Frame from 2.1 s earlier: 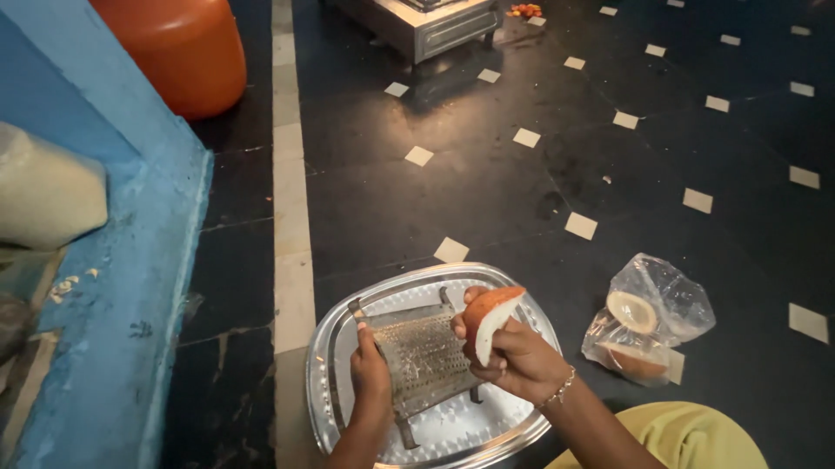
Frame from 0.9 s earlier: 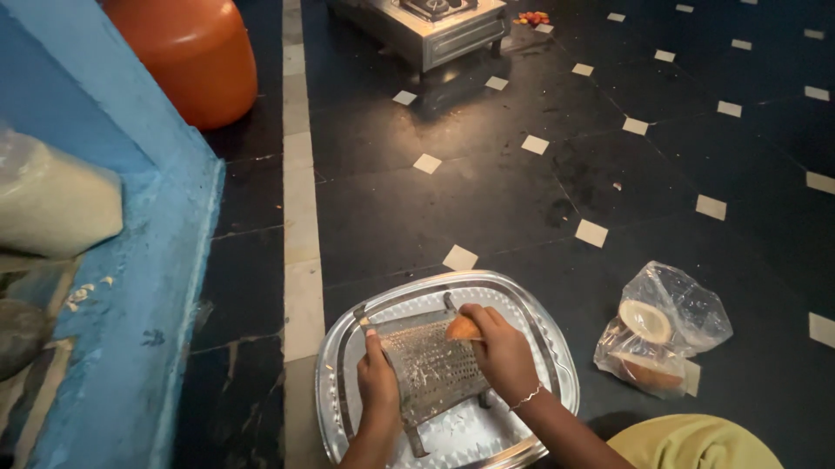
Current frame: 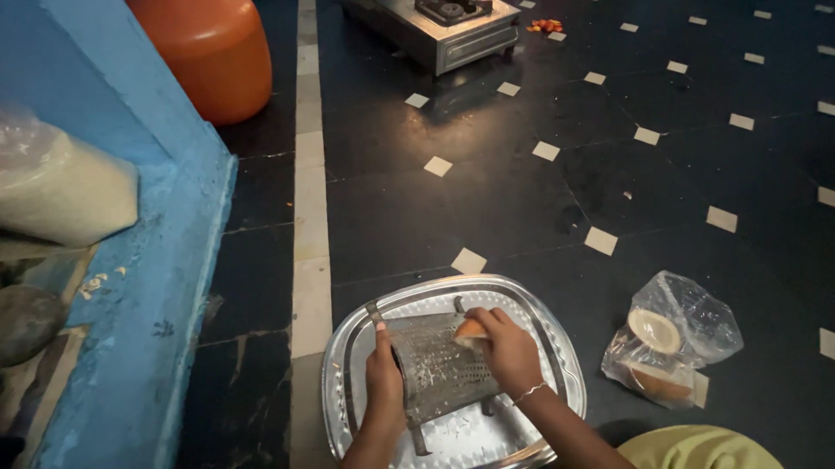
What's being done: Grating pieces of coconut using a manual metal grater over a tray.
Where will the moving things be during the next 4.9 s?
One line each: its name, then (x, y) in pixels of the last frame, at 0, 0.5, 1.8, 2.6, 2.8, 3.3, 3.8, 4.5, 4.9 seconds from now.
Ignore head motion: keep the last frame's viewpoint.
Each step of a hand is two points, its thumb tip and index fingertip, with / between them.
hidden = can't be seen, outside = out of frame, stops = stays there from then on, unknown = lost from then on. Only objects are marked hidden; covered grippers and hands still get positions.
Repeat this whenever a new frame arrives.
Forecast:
coconut half: (472, 334) (461, 334) (481, 319) (463, 336) (490, 318) (476, 330) (478, 332) (480, 330) (470, 334)
right hand: (478, 339)/(466, 314) (480, 335)/(466, 310) (480, 329)/(480, 301) (466, 336)/(467, 310) (483, 321)/(487, 297) (477, 339)/(474, 311) (479, 330)/(476, 310) (481, 326)/(478, 312) (475, 334)/(468, 312)

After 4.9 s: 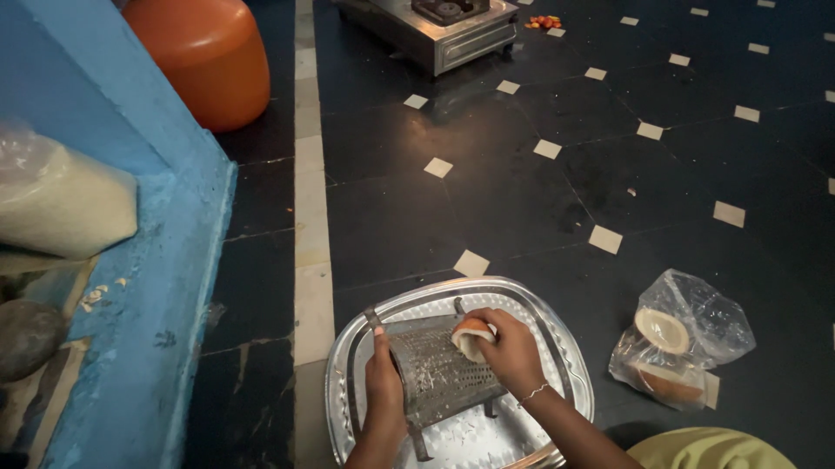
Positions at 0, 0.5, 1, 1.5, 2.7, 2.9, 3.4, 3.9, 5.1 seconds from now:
coconut half: (472, 337) (488, 324) (485, 328) (467, 339) (444, 355) (456, 336) (465, 331) (431, 362) (536, 314)
metal grater with legs: (442, 369) (444, 369) (445, 368) (443, 371) (431, 382) (432, 370) (432, 368) (428, 374) (440, 373)
right hand: (477, 337)/(470, 315) (490, 323)/(483, 308) (485, 324)/(482, 304) (483, 338)/(465, 319) (469, 344)/(453, 321) (468, 339)/(457, 318) (473, 339)/(459, 316) (463, 340)/(450, 326) (529, 313)/(524, 319)

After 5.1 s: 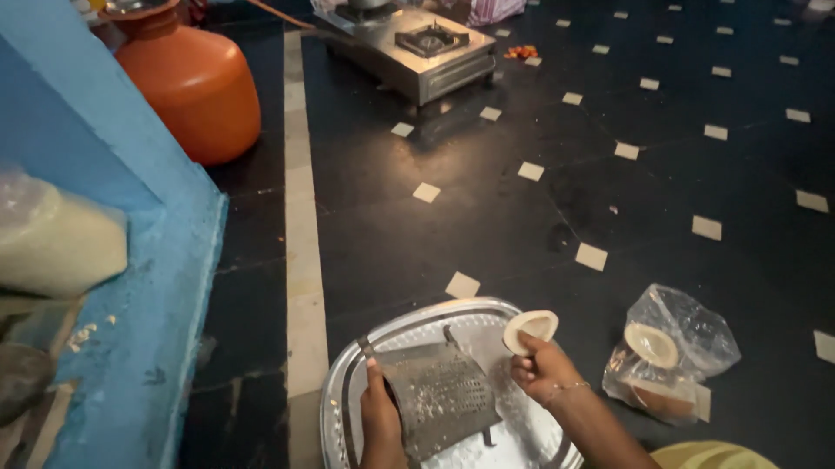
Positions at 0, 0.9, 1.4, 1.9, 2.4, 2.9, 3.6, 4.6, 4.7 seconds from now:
coconut half: (530, 331) (506, 331) (494, 330) (484, 344) (490, 339) (485, 340) (480, 352) (468, 358) (457, 367)
right hand: (522, 331)/(518, 337) (496, 336)/(488, 344) (488, 336)/(482, 337) (473, 338)/(471, 333) (479, 330)/(478, 332) (478, 332)/(478, 335) (471, 347)/(477, 332) (476, 350)/(466, 330) (463, 362)/(450, 342)

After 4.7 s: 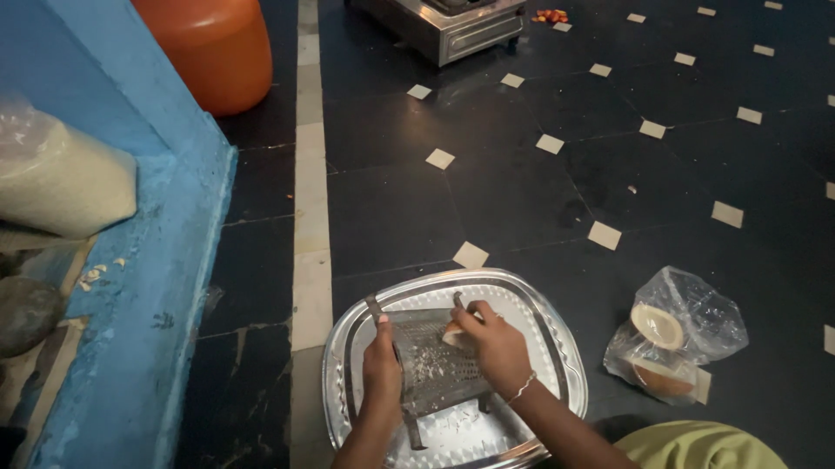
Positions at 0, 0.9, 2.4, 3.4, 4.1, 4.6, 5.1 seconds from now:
coconut half: (459, 336) (447, 339) (445, 359) (457, 346) (451, 339) (441, 348) (454, 344)
left hand: (383, 320)/(410, 333) (378, 330)/(404, 339) (377, 331)/(399, 346) (376, 328)/(400, 342) (379, 336)/(403, 352) (378, 331)/(405, 341) (378, 331)/(404, 341)
right hand: (466, 332)/(455, 312) (448, 350)/(439, 331) (457, 346)/(452, 335) (456, 342)/(443, 334) (447, 361)/(438, 339) (447, 343)/(445, 331) (451, 339)/(449, 327)

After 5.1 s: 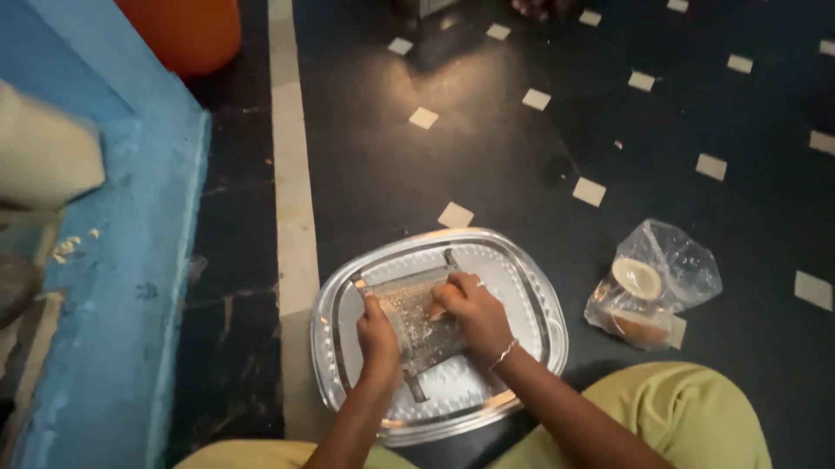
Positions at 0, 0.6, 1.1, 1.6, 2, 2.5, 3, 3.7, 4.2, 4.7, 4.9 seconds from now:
coconut half: (441, 306) (442, 298) (420, 314) (440, 304) (414, 330) (440, 308) (421, 323) (436, 311) (442, 307) (446, 302) (424, 331)
left hand: (366, 297)/(393, 307) (367, 296)/(396, 304) (367, 291)/(399, 292) (362, 289)/(396, 287) (366, 296)/(396, 295) (364, 294)/(398, 292) (362, 292)/(395, 288) (365, 296)/(395, 292) stops
right hand: (438, 302)/(437, 291) (439, 291)/(439, 288) (435, 292)/(432, 284) (443, 298)/(437, 286) (428, 322)/(419, 308) (439, 300)/(431, 296) (440, 292)/(433, 295) (439, 311)/(431, 301) (450, 302)/(443, 292) (442, 306)/(434, 299) (438, 320)/(429, 303)

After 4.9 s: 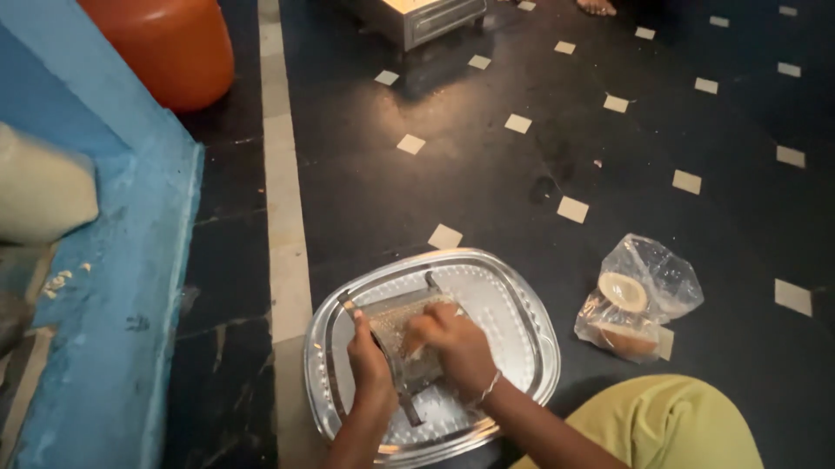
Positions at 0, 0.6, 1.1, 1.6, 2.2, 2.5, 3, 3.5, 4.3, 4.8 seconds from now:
coconut half: (416, 341) (412, 341) (440, 326) (462, 300) (457, 284) (449, 288) (445, 309) (431, 321) (433, 311) (449, 301)
left hand: (355, 310)/(387, 310) (354, 312)/(385, 312) (356, 316)/(386, 319) (354, 304)/(387, 302) (351, 302)/(383, 304) (353, 301)/(380, 306) (354, 304)/(381, 304) (351, 305)/(380, 304) (352, 303)/(380, 302) (355, 299)/(392, 294)
right hand: (429, 330)/(421, 314) (430, 322)/(419, 314) (452, 317)/(438, 301) (472, 294)/(451, 283) (488, 270)/(455, 249) (477, 276)/(449, 262) (445, 325)/(446, 296) (462, 334)/(433, 304) (452, 319)/(436, 293) (459, 309)/(452, 286)

